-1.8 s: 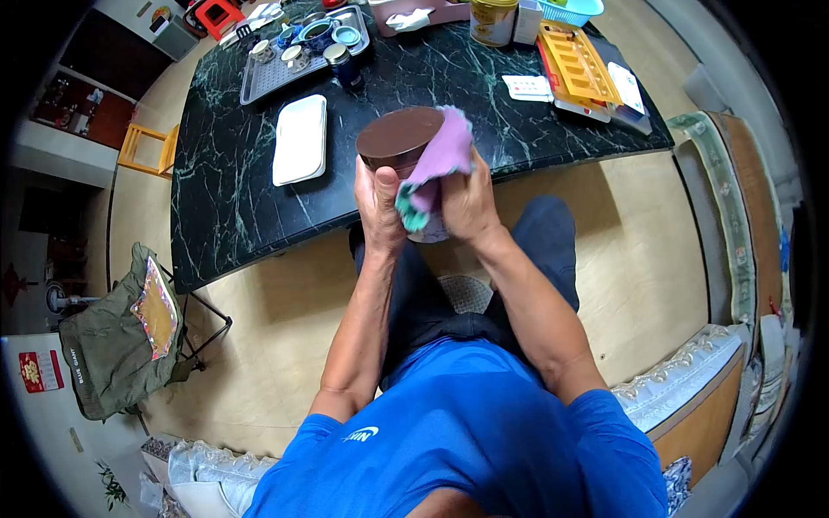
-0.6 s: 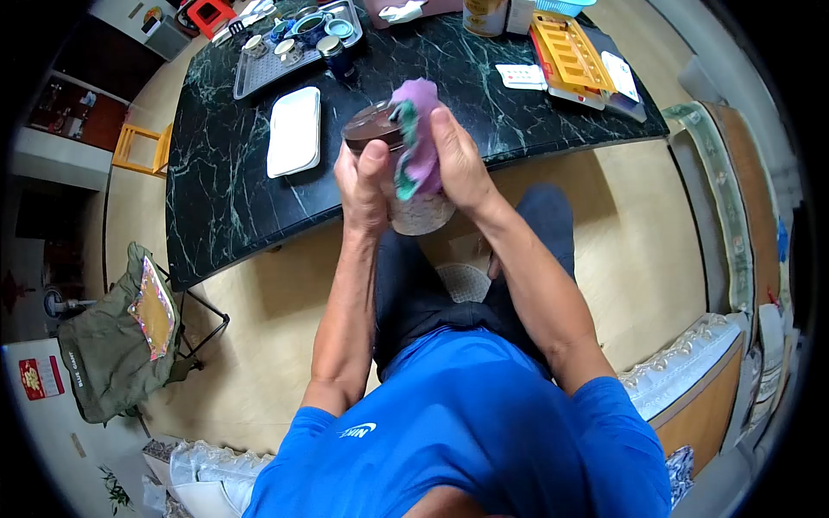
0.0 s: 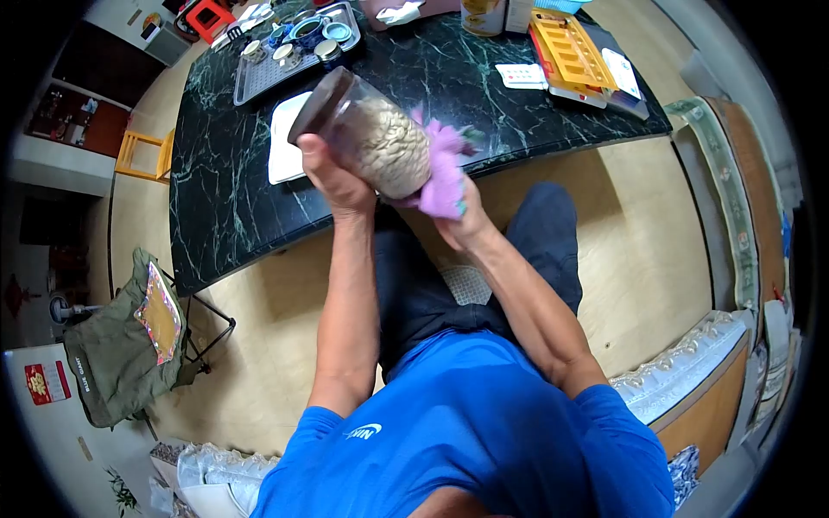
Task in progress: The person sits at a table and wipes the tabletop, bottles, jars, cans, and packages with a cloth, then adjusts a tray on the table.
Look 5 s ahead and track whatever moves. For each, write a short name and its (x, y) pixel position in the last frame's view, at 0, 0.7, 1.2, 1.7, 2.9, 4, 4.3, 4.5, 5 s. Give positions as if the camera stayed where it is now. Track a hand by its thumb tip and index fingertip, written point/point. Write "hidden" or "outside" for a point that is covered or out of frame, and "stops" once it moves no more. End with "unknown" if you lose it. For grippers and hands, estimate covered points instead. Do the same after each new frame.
clear jar of seeds with brown lid: (363, 133) (349, 131) (346, 131) (344, 131) (410, 147) (425, 176) (407, 146) (406, 148) (435, 154)
purple and green cloth: (443, 168) (423, 186) (431, 191) (441, 181) (468, 151) (477, 162) (454, 131) (456, 132) (484, 150)
left hand: (308, 140)/(335, 99) (303, 153)/(304, 107) (306, 164)/(303, 110) (286, 164)/(300, 107) (360, 138)/(368, 113) (429, 198)/(392, 122) (433, 176)/(377, 126) (433, 179)/(372, 121) (420, 169)/(380, 123)
right hand: (434, 153)/(409, 137) (437, 157)/(409, 154) (444, 166)/(416, 155) (457, 154)/(414, 147) (467, 146)/(438, 136) (463, 124)/(438, 135) (458, 127)/(436, 114) (456, 125)/(427, 121) (479, 107)/(441, 99)

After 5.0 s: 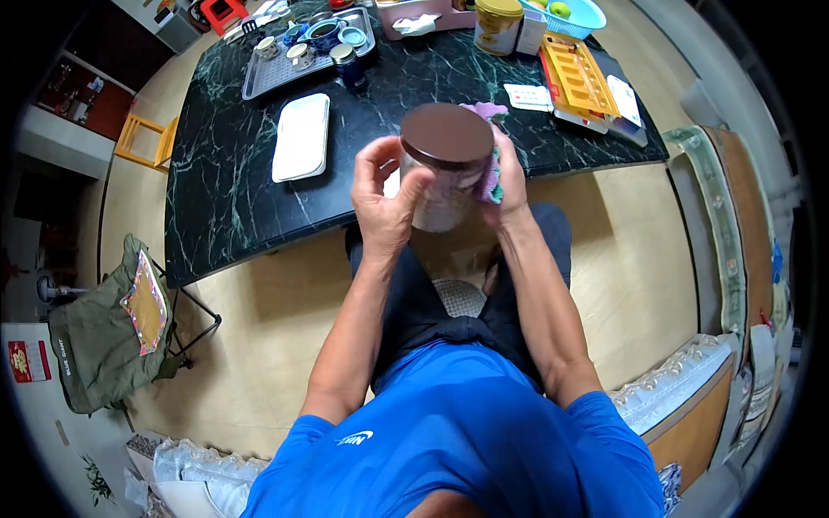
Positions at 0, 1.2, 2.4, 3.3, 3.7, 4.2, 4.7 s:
clear jar of seeds with brown lid: (444, 166) (406, 157) (414, 177) (446, 218) (474, 211) (417, 172) (442, 236)
purple and green cloth: (491, 166) (469, 169) (438, 144) (442, 178) (473, 159) (439, 160) (458, 207)
left hand: (432, 179)/(395, 131) (349, 154)/(388, 111) (456, 191)/(402, 140) (486, 226)/(459, 167) (488, 244)/(454, 170) (434, 165)/(413, 134) (465, 218)/(458, 172)
right hand: (491, 125)/(454, 113) (456, 139)/(415, 138) (431, 178)/(436, 131) (440, 166)/(440, 144) (463, 150)/(448, 154) (453, 162)/(448, 114) (424, 178)/(411, 168)

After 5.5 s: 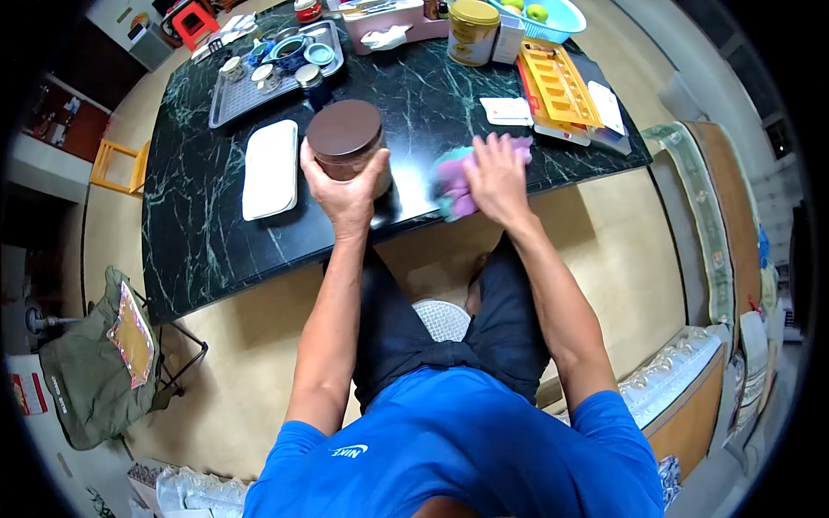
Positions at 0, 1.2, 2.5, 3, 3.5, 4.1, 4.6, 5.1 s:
clear jar of seeds with brown lid: (350, 149) (369, 92) stops
purple and green cloth: (464, 176) (388, 72) (446, 173) (484, 171) (482, 173) (463, 118) (474, 99) (459, 102)
small white blister pack: (506, 111) (506, 111) (506, 111) (506, 107) (493, 115) (268, 189) (211, 185) (210, 203)
left hand: (390, 153)/(317, 133) (364, 144)/(336, 142) (375, 154)/(367, 146) (492, 108)/(493, 96) (481, 126)/(469, 103) (276, 177)/(250, 172) (214, 186)/(191, 188) (229, 184)/(219, 176)
right hand: (470, 162)/(476, 140) (397, 54)/(416, 41) (445, 170)/(454, 142) (473, 173)/(486, 142) (472, 173)/(485, 142) (456, 112)/(471, 89) (463, 92)/(476, 75) (447, 94)/(463, 75)

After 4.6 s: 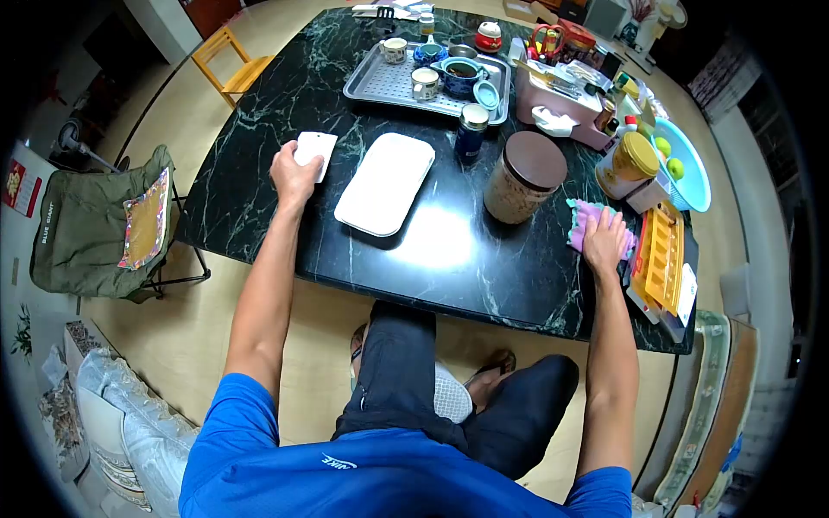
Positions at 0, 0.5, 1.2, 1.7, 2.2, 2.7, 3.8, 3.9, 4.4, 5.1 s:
purple and green cloth: (593, 228) (581, 225) (593, 225) (587, 311) (582, 254) (565, 266) (601, 292) (603, 299) (594, 350) (531, 359)
small white blister pack: (315, 153) (302, 168) stops
can with yellow lid: (626, 166) (626, 166) (626, 166) (626, 166) (626, 166) (626, 166) (626, 226) (595, 259) (511, 315) (505, 321)
left hand: (319, 157)/(293, 143) (347, 179)/(340, 163) (506, 231)/(504, 221) (504, 238)/(498, 234) (513, 250)/(504, 246) (533, 257)/(534, 239) (638, 272)/(623, 203) (610, 308)/(595, 235) (530, 361)/(507, 295) (516, 352)/(512, 288)
right hand: (589, 217)/(606, 207) (577, 212)/(597, 201) (591, 220)/(611, 211) (586, 312)/(606, 293) (579, 247)/(599, 231) (551, 267)/(565, 242) (582, 285)/(583, 277) (571, 295)/(578, 285) (608, 357)/(602, 324) (529, 376)/(568, 339)

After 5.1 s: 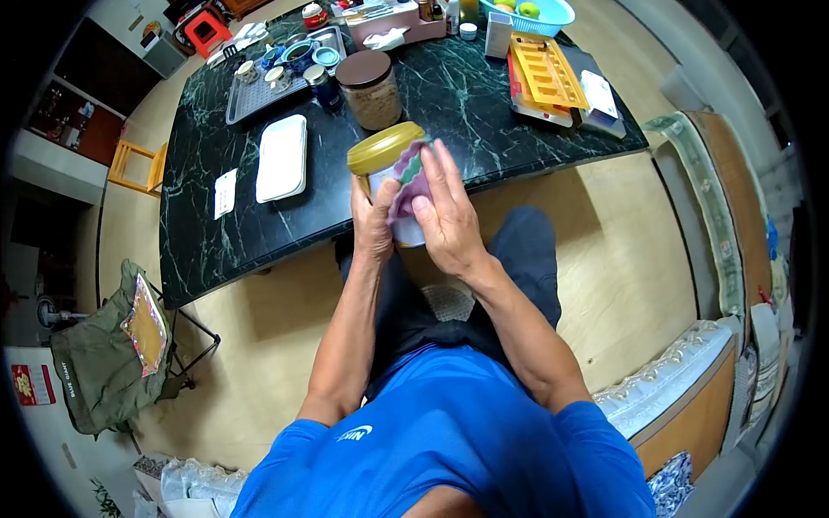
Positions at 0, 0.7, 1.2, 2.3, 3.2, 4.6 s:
purple and green cloth: (411, 181) (415, 165) (435, 153) (438, 139) (433, 139) (445, 154)
can with yellow lid: (392, 179) (390, 167) (391, 183) (404, 192) (404, 191) (447, 213)
left hand: (388, 180)/(377, 151) (389, 175)/(373, 138) (354, 181)/(371, 145) (335, 180)/(388, 150) (328, 168)/(388, 143) (457, 246)/(417, 162)
right hand: (422, 196)/(432, 148) (416, 183)/(425, 127) (433, 163)/(419, 147) (437, 157)/(412, 152) (438, 148)/(426, 126) (448, 143)/(415, 150)

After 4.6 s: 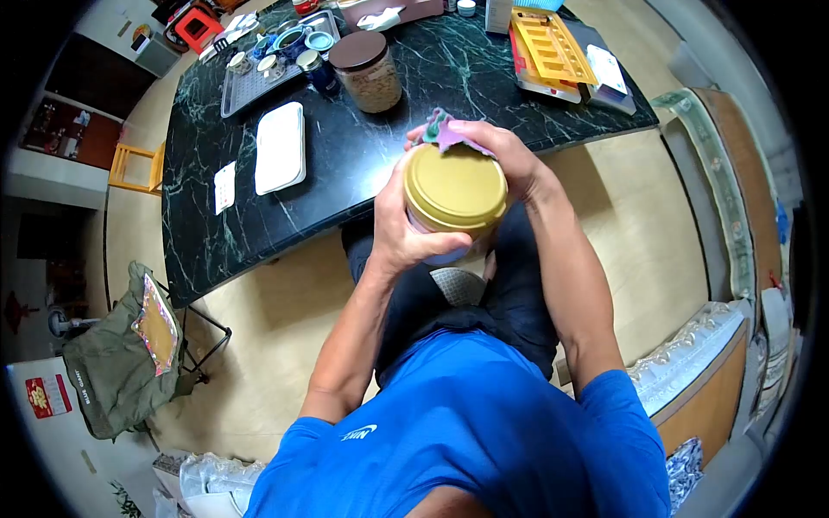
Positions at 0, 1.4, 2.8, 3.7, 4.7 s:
purple and green cloth: (449, 135) (452, 192) (478, 157) (463, 162) (455, 152)
can with yellow lid: (453, 198) (432, 203) (446, 206) (428, 198) (420, 193)
left hand: (466, 234)/(420, 144) (474, 233)/(425, 155) (468, 245)/(429, 160) (445, 192)/(421, 156) (359, 178)/(408, 143)
right hand: (452, 122)/(417, 132) (451, 165)/(436, 132) (464, 138)/(421, 143) (467, 124)/(436, 116) (452, 108)/(441, 112)

